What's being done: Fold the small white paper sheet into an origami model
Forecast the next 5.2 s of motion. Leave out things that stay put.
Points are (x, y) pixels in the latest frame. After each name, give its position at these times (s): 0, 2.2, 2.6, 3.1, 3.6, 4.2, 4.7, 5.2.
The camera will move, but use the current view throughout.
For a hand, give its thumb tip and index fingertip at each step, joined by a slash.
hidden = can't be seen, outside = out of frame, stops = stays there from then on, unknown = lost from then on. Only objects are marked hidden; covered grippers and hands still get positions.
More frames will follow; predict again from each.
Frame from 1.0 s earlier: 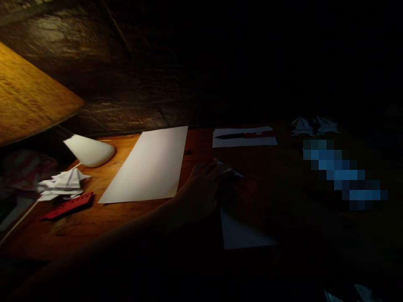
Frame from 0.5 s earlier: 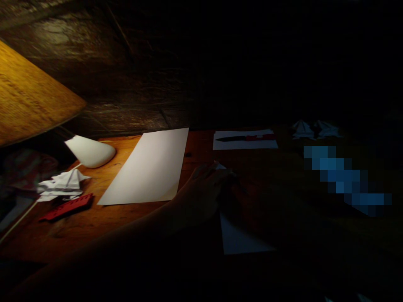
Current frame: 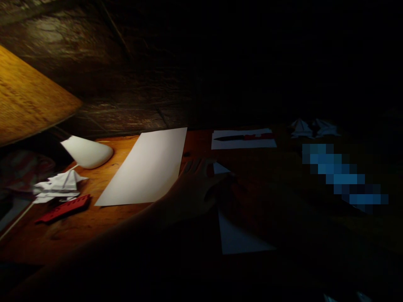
small white paper sheet: (237, 220) (244, 211) (244, 212) (240, 218) (237, 225) (234, 231) stops
left hand: (215, 191)/(231, 174) (222, 193)/(228, 183) (222, 193)/(230, 181) (222, 194)/(226, 189) (217, 198)/(233, 184) (218, 197)/(229, 183) stops

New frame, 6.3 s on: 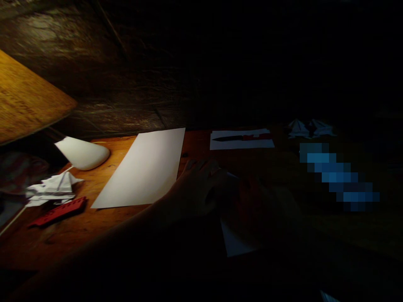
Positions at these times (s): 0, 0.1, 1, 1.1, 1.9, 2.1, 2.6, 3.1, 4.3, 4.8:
small white paper sheet: (233, 225) (233, 225) (232, 221) (232, 221) (236, 202) (218, 198) (214, 203) (213, 203) (214, 210) (217, 218)
left hand: (216, 195)/(225, 175) (216, 195)/(224, 175) (215, 191)/(214, 170) (215, 192)/(214, 170) (219, 182)/(206, 150) (215, 173)/(212, 162) (216, 180)/(214, 173) (211, 179)/(205, 182) (213, 182)/(224, 186) (216, 194)/(242, 189)
right hand: (240, 194)/(244, 193) (239, 193)/(245, 194) (240, 194)/(244, 197) (238, 193)/(244, 196) (240, 164)/(240, 166) (240, 165)/(235, 161) (241, 165)/(242, 167) (242, 168)/(238, 163) (249, 172)/(243, 174) (245, 173)/(240, 173)

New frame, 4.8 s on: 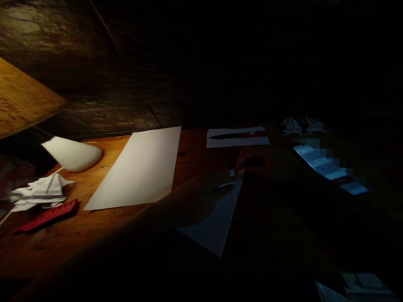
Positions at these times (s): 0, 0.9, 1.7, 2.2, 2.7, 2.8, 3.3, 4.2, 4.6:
small white paper sheet: (215, 215) (216, 215) (216, 215) (217, 215) (217, 214) (217, 215) (217, 215) (223, 219) (225, 218)
left hand: (213, 191)/(239, 186) (210, 196)/(241, 197) (208, 197)/(240, 197) (205, 196)/(239, 197) (208, 196)/(239, 197) (208, 197)/(239, 197) (208, 196)/(239, 198) (215, 218)/(238, 198) (227, 219)/(236, 197)
right hand: (241, 170)/(237, 170) (240, 167)/(238, 165) (241, 164)/(239, 164) (242, 164)/(240, 163) (238, 163)/(238, 161) (238, 164)/(238, 161) (240, 161)/(239, 162) stops

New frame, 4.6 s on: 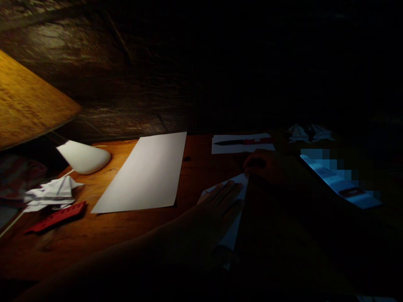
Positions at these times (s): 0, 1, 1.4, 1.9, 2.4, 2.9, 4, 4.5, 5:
small white paper sheet: (229, 226) (230, 228) (230, 229) (230, 228) (229, 229) (229, 229) (229, 235) (230, 234) (228, 228)
left hand: (231, 228)/(241, 204) (236, 250)/(245, 205) (237, 252)/(244, 205) (236, 259)/(245, 206) (233, 261)/(246, 206) (232, 252)/(246, 206) (235, 242)/(242, 206) (233, 233)/(244, 203) (243, 242)/(245, 209)
right hand: (246, 168)/(244, 168) (245, 169)/(244, 169) (246, 168)/(244, 168) (246, 167)/(244, 168) (247, 167)/(244, 166) (246, 166)/(244, 166) (240, 189)/(228, 183) (247, 181)/(241, 183) (244, 183)/(239, 184)

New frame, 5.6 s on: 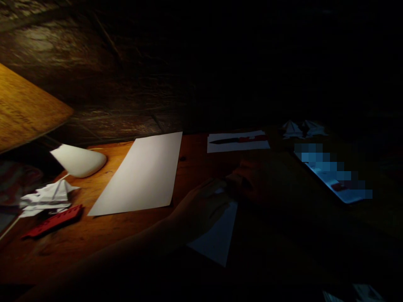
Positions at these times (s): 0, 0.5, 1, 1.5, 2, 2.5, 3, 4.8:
left hand: (227, 204)/(232, 203) (225, 202)/(235, 198) (222, 202)/(231, 204) (214, 207)/(227, 201) (213, 208)/(226, 198) (217, 218)/(231, 205) (218, 217)/(229, 207) (217, 215)/(216, 195)
right hand: (234, 185)/(238, 181) (235, 185)/(237, 180) (232, 185)/(231, 178) (235, 184)/(232, 176) (240, 185)/(235, 176) (238, 184)/(242, 177) (228, 198)/(223, 187) (243, 181)/(240, 180)

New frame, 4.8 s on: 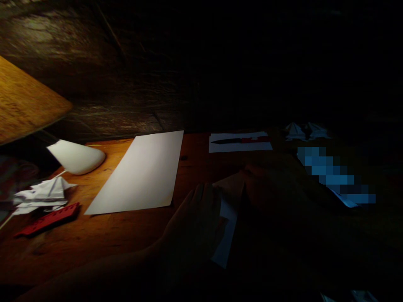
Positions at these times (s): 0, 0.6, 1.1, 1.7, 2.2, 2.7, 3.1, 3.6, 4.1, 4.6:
small white paper sheet: (227, 223) (225, 218) (219, 222) (216, 225) (220, 220) (221, 220) (228, 210) (233, 195) (232, 188) (228, 203)
left hand: (219, 216)/(217, 195) (219, 216)/(213, 196) (217, 194)/(216, 188) (219, 197)/(221, 187) (223, 191)/(215, 201) (218, 187)/(219, 180) (215, 183)/(215, 175) unknown
right hand: (246, 182)/(242, 181) (240, 183)/(244, 176) (240, 179)/(241, 167) (240, 180)/(246, 174) (243, 162)/(249, 165) (245, 155)/(258, 165) (251, 147)/(258, 158) (244, 171)/(240, 168) (243, 176)/(238, 174) (240, 189)/(235, 188)

